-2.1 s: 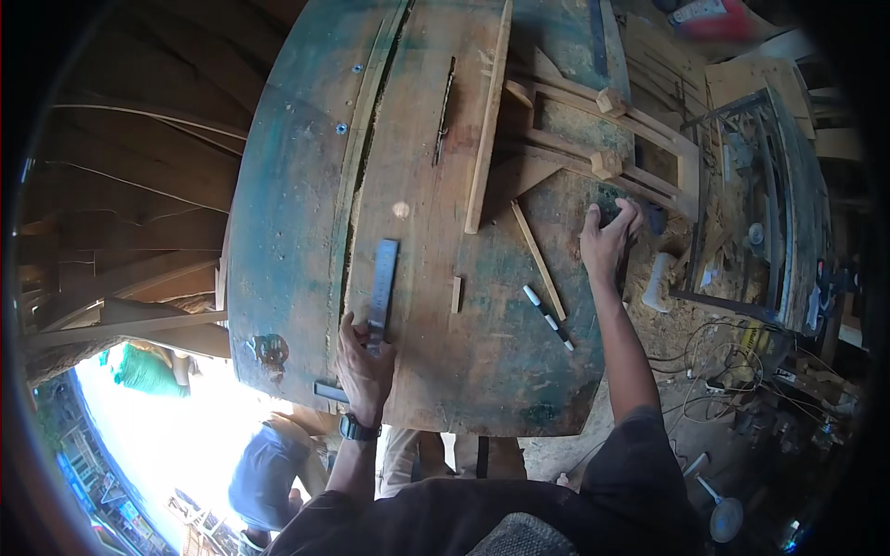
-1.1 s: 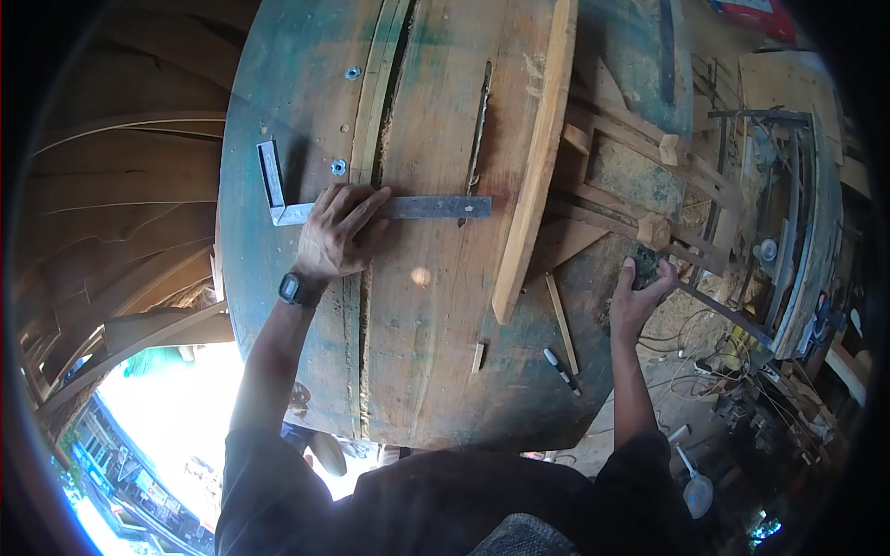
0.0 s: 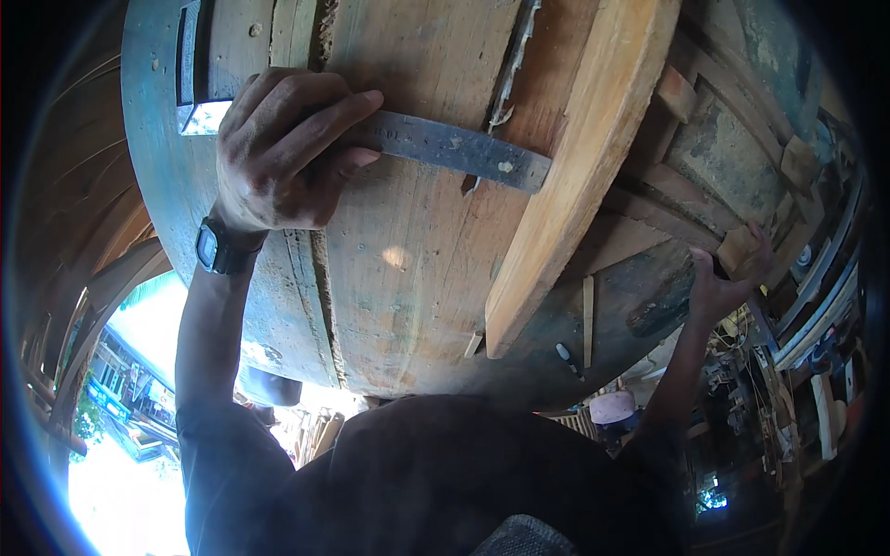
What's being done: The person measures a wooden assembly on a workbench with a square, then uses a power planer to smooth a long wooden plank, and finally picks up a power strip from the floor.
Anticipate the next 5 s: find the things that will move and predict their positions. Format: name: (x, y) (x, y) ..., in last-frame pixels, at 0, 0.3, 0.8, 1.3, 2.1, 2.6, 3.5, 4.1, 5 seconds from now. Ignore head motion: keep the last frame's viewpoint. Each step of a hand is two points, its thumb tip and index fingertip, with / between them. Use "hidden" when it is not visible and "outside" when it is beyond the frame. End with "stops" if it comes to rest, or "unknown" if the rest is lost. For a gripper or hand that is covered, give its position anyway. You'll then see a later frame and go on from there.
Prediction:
wooden saw fence assembly with knobs: (651, 178) (657, 177) (657, 175) (657, 175) (646, 167) (642, 164) (638, 159) stops
right hand: (694, 238)/(753, 225) (697, 239)/(759, 225) (689, 242)/(756, 225) (698, 241)/(758, 225) (713, 241)/(767, 238) (709, 239)/(770, 243) stops

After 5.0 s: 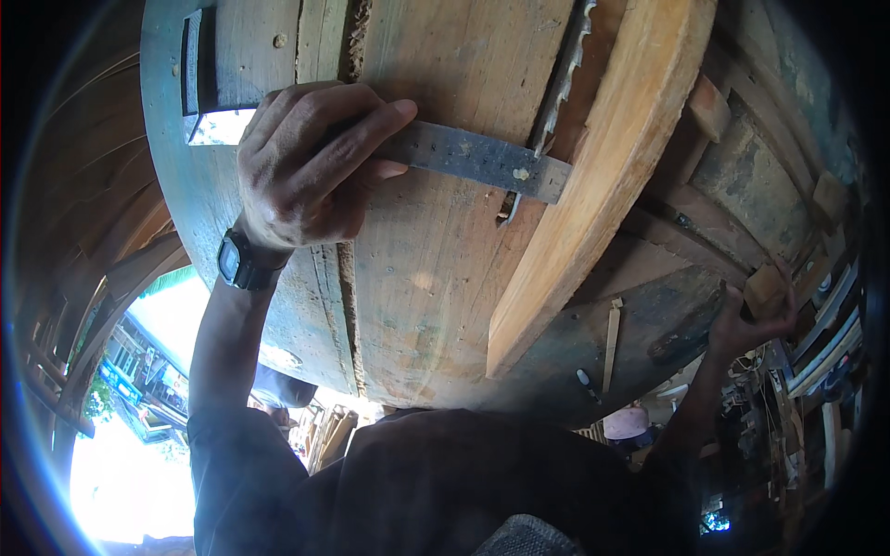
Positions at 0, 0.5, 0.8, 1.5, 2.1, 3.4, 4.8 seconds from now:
metal try square: (413, 143) (416, 138) (413, 130) (419, 120) (418, 112) (398, 98) outside
wooden saw fence assembly with knobs: (672, 192) (664, 179) (662, 160) (670, 141) (677, 130) (678, 144) (665, 162)
left hand: (399, 160)/(411, 105) (401, 153)/(409, 102) (404, 145)/(411, 96) (414, 143)/(411, 85) (415, 138)/(408, 81) (406, 131)/(391, 73) outside
right hand: (732, 273)/(790, 284) (732, 270)/(788, 280) (732, 265)/(786, 269) (729, 253)/(791, 258) (730, 250)/(793, 255) (728, 253)/(788, 254) (730, 267)/(785, 262)

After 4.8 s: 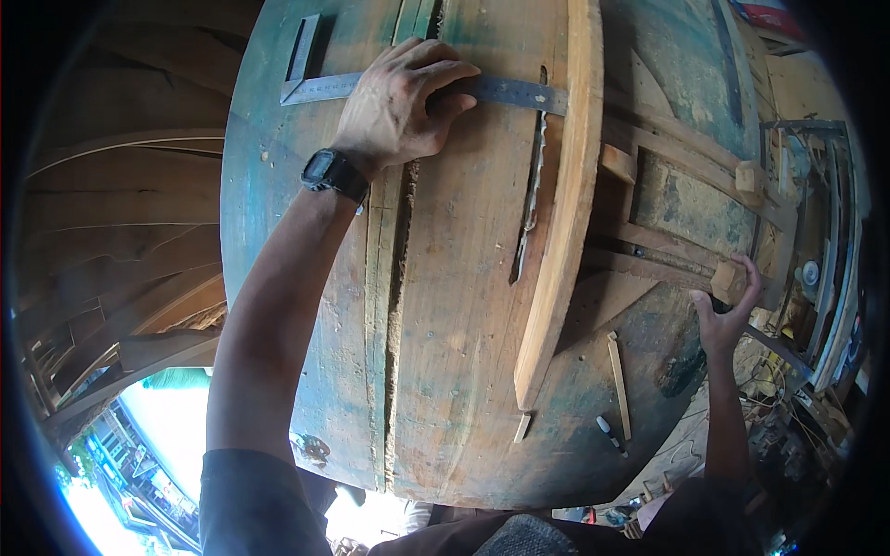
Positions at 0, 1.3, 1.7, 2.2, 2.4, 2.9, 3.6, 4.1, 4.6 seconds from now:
metal try square: (470, 88) (470, 95) (471, 97) (474, 96) (473, 95) (471, 99) stops
wooden saw fence assembly with knobs: (626, 231) (633, 230) (634, 226) (631, 222) (631, 223) (628, 242) (630, 261) (625, 255) (621, 246)
left hand: (464, 98)/(471, 70) (470, 107)/(474, 74) (466, 118)/(473, 80) (465, 115)/(472, 78) (467, 110)/(475, 77) (461, 114)/(471, 81) stops

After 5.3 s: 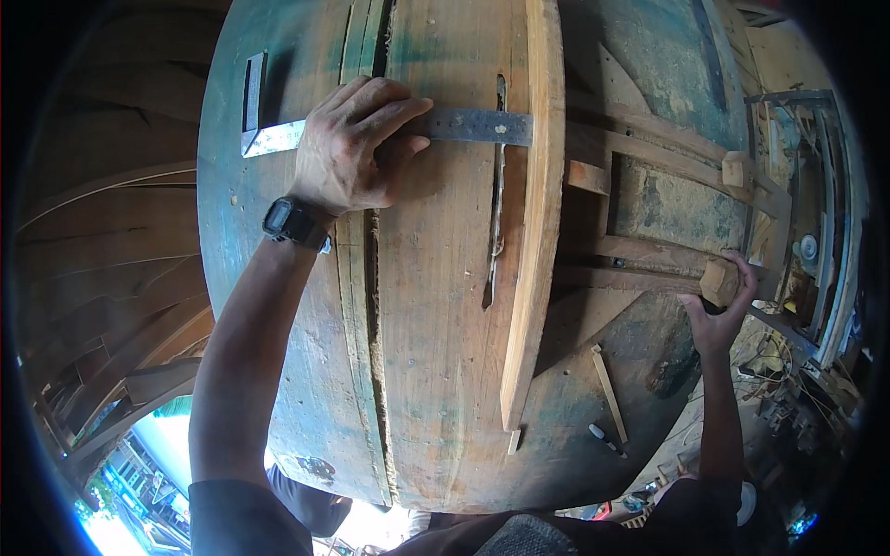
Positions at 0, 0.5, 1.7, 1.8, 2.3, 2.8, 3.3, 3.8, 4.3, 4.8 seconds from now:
metal try square: (430, 124) (430, 113) (423, 231) (425, 232) stops
wooden saw fence assembly with knobs: (606, 246) (613, 222) (617, 205) (616, 207) (616, 225) (614, 243) (617, 241) (618, 236) stops
left hand: (417, 142)/(423, 103) (419, 126)/(424, 95) (408, 243)/(424, 215) (407, 244)/(425, 215) (408, 247)/(424, 214) stops
right hand: (687, 292)/(737, 256) (691, 279)/(737, 251) (689, 272)/(741, 245) (690, 274)/(742, 246) (694, 282)/(740, 253) stops

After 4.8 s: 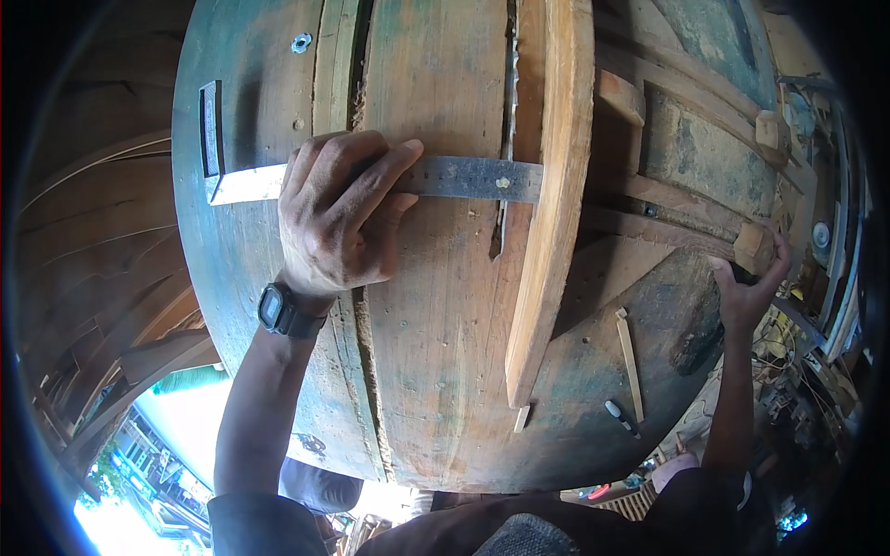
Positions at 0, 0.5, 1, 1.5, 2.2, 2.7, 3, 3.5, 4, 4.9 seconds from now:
metal try square: (420, 175) (420, 172) (420, 167) (418, 164) (421, 158) (423, 154) (422, 155) (423, 156) (397, 141) (426, 50)
wooden saw fence assembly with knobs: (640, 189) (640, 185) (639, 172) (637, 167) (640, 152) (640, 148) (639, 147) (640, 147) (635, 148) (635, 161)
left hand: (403, 193)/(415, 147) (407, 187)/(419, 144) (407, 186)/(415, 142) (404, 183)/(414, 141) (409, 173)/(416, 136) (409, 171)/(423, 132) (408, 168)/(422, 133) (409, 167)/(419, 135) (379, 158)/(387, 121) (413, 65)/(425, 29)
right hand: (721, 256)/(772, 228) (719, 253)/(771, 227) (718, 245)/(771, 222) (716, 242)/(770, 220) (718, 233)/(772, 215) (718, 233)/(773, 215) (716, 233)/(773, 213) (717, 232)/(772, 211) (712, 233)/(773, 214) (714, 241)/(770, 219)

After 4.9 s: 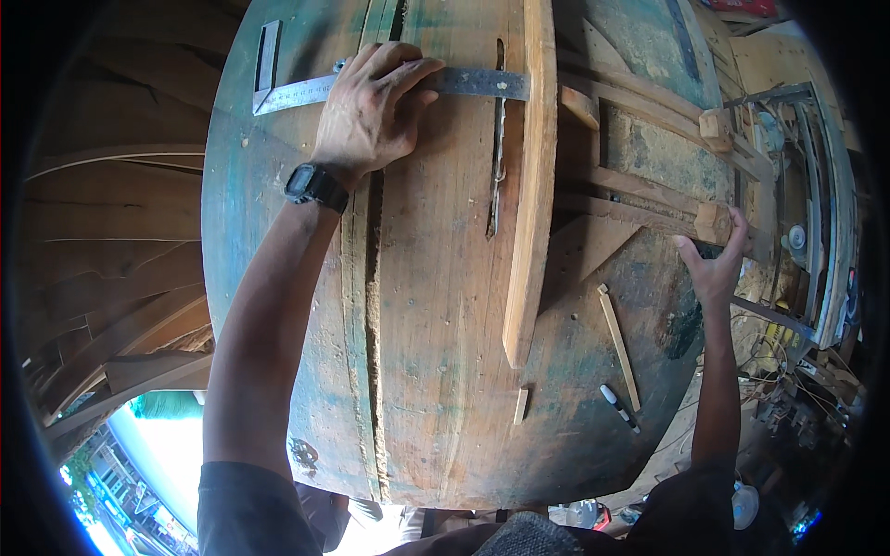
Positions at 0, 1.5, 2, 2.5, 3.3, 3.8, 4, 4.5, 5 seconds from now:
metal try square: (438, 81) (435, 96) (435, 91) (436, 92) (436, 88) (429, 70) (429, 103) (430, 162) (431, 165)
wooden saw fence assembly with knobs: (605, 178) (604, 227) (604, 222) (602, 213) (605, 199) (605, 171) (605, 166) (604, 165) (606, 175)
left hand: (428, 92)/(439, 65) (423, 114)/(436, 73) (427, 105)/(440, 72) (425, 108)/(436, 72) (420, 103)/(435, 71) (429, 99)/(422, 57) (419, 114)/(431, 85) (416, 175)/(429, 143) (418, 180)/(432, 147)
right hand: (682, 237)/(729, 207) (686, 262)/(728, 221) (686, 258)/(731, 217) (684, 255)/(728, 214) (686, 247)/(726, 209) (683, 231)/(728, 199) stops

